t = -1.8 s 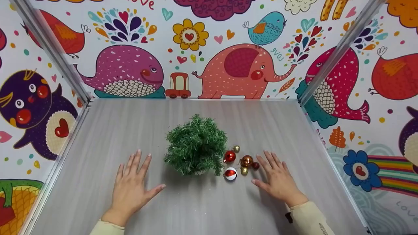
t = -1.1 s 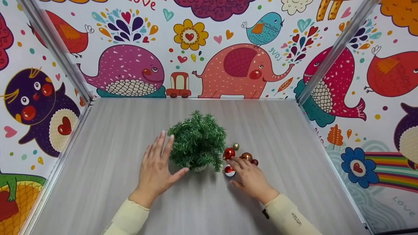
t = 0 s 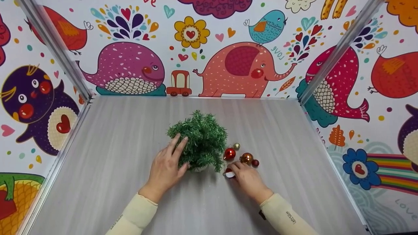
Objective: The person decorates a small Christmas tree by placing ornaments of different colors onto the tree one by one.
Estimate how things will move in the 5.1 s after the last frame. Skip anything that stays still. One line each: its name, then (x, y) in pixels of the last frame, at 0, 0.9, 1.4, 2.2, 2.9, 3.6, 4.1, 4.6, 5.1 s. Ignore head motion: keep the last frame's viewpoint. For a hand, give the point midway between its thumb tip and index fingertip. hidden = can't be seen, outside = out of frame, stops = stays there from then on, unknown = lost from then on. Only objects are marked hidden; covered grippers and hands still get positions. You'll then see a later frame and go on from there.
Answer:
red and white ball ornament: (230, 172) (233, 168) (232, 166) (221, 167) (219, 167) (218, 168) (219, 169) (212, 174) (204, 179)
left hand: (187, 153) (187, 153) (188, 153) (188, 153) (197, 166) (208, 172) (204, 167) stops
right hand: (230, 175) (232, 172) (230, 169) (220, 171) (219, 171) (218, 172) (219, 172) (216, 174) (210, 171)

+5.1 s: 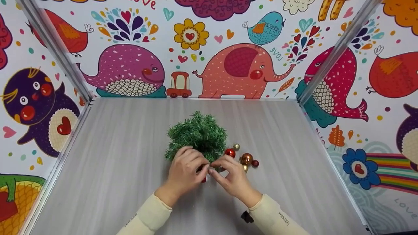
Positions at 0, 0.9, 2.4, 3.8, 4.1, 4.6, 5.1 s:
red and white ball ornament: (204, 179) (209, 169) (202, 170) (198, 176) (198, 176) (197, 174) (194, 174)
left hand: (207, 166) (205, 163) (202, 165) (199, 168) (200, 166) (202, 162) (200, 153)
right hand: (210, 172) (215, 164) (213, 163) (210, 166) (210, 166) (213, 165) (221, 166)

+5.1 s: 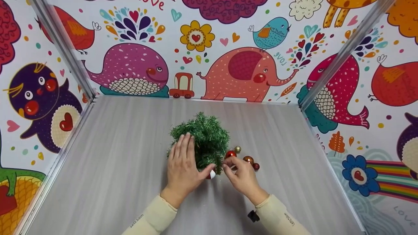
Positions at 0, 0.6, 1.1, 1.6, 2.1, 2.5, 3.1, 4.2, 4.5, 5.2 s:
small gold ball ornament: (246, 170) (246, 170) (246, 170) (246, 170) (246, 170) (246, 170) (245, 171) (240, 170) (234, 168) (220, 169)
left hand: (203, 153) (202, 151) (194, 152) (187, 151) (180, 148) (178, 148) (178, 148) (181, 151) (183, 155) (199, 169)
right hand: (223, 168) (231, 172) (232, 173) (234, 174) (234, 172) (245, 168) (249, 175) (242, 174) (234, 172) (220, 173)

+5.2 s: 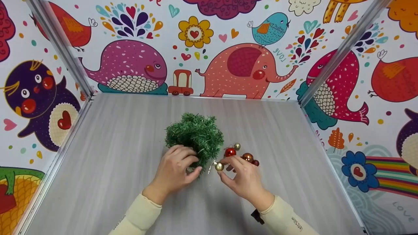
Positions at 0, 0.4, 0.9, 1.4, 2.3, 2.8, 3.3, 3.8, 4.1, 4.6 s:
small gold ball ornament: (219, 166) (212, 169) (210, 169) (209, 171) hidden hidden (206, 175) (203, 173) (204, 170) (204, 168)
right hand: (220, 170) (213, 172) (211, 173) (210, 175) (207, 174) (204, 173) (206, 173) (207, 172) (208, 169) (209, 166)

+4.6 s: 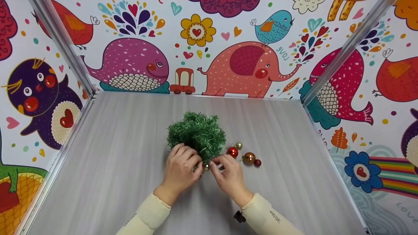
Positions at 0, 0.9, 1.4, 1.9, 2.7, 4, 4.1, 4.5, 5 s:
right hand: (211, 166) (212, 166) (210, 169) (213, 169) (237, 168) (257, 165) stops

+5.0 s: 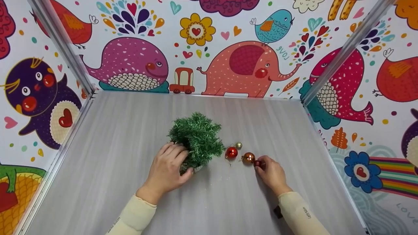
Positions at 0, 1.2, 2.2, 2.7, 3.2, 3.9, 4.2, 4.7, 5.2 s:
small dark red ball ornament: (258, 163) (262, 159) (232, 159) (212, 167) (203, 172) (197, 173) (192, 172) (192, 172) (188, 169)
right hand: (258, 167) (262, 163) (233, 163) (214, 170) (204, 175) (198, 176) (198, 178) (197, 169) (198, 160)

